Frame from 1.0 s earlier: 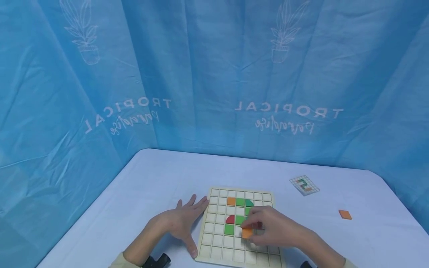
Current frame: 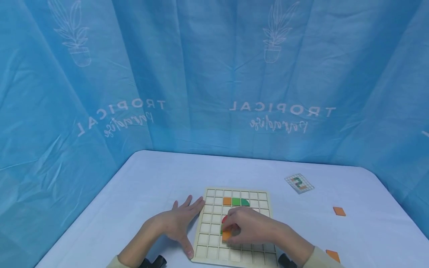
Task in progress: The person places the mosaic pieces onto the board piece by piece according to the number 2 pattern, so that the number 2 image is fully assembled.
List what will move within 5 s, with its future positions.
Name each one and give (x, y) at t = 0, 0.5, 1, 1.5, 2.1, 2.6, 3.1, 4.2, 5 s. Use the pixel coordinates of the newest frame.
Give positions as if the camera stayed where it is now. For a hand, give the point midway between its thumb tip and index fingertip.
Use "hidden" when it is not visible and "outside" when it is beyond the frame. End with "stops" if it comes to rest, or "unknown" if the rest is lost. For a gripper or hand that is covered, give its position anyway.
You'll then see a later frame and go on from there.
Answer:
orange square mosaic tile: (333, 256) (333, 256) (333, 256) (333, 256) (333, 256) (333, 256) (333, 256) (332, 258) (323, 249)
right hand: (219, 237) (216, 243) (220, 238) (244, 233) (269, 231) (291, 237) (312, 245) (323, 256) (311, 248)

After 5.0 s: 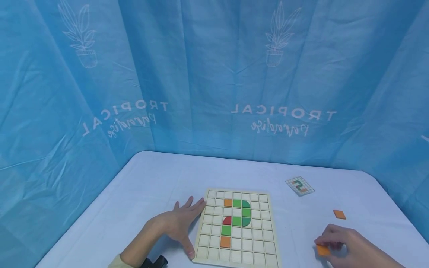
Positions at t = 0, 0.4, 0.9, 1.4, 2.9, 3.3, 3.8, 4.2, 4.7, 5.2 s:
orange square mosaic tile: (323, 250) (307, 241) (287, 234) (273, 233) (239, 241) stops
right hand: (311, 250) (297, 240) (279, 234) (265, 232) (231, 242) (228, 244) (233, 239) (254, 228) (282, 217) (302, 213)

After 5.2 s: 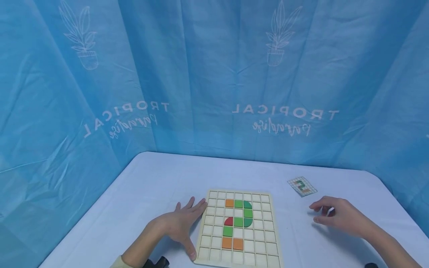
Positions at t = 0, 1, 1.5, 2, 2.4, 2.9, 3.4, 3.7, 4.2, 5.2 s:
orange square mosaic tile: (342, 214) (342, 214) (342, 214) (342, 214) (341, 216) (334, 215) (324, 215) (319, 216) (312, 216) (296, 220)
right hand: (305, 213) (324, 208) (332, 211) (334, 213) (333, 214) (326, 214) (315, 215) (310, 215) (303, 216) (289, 220)

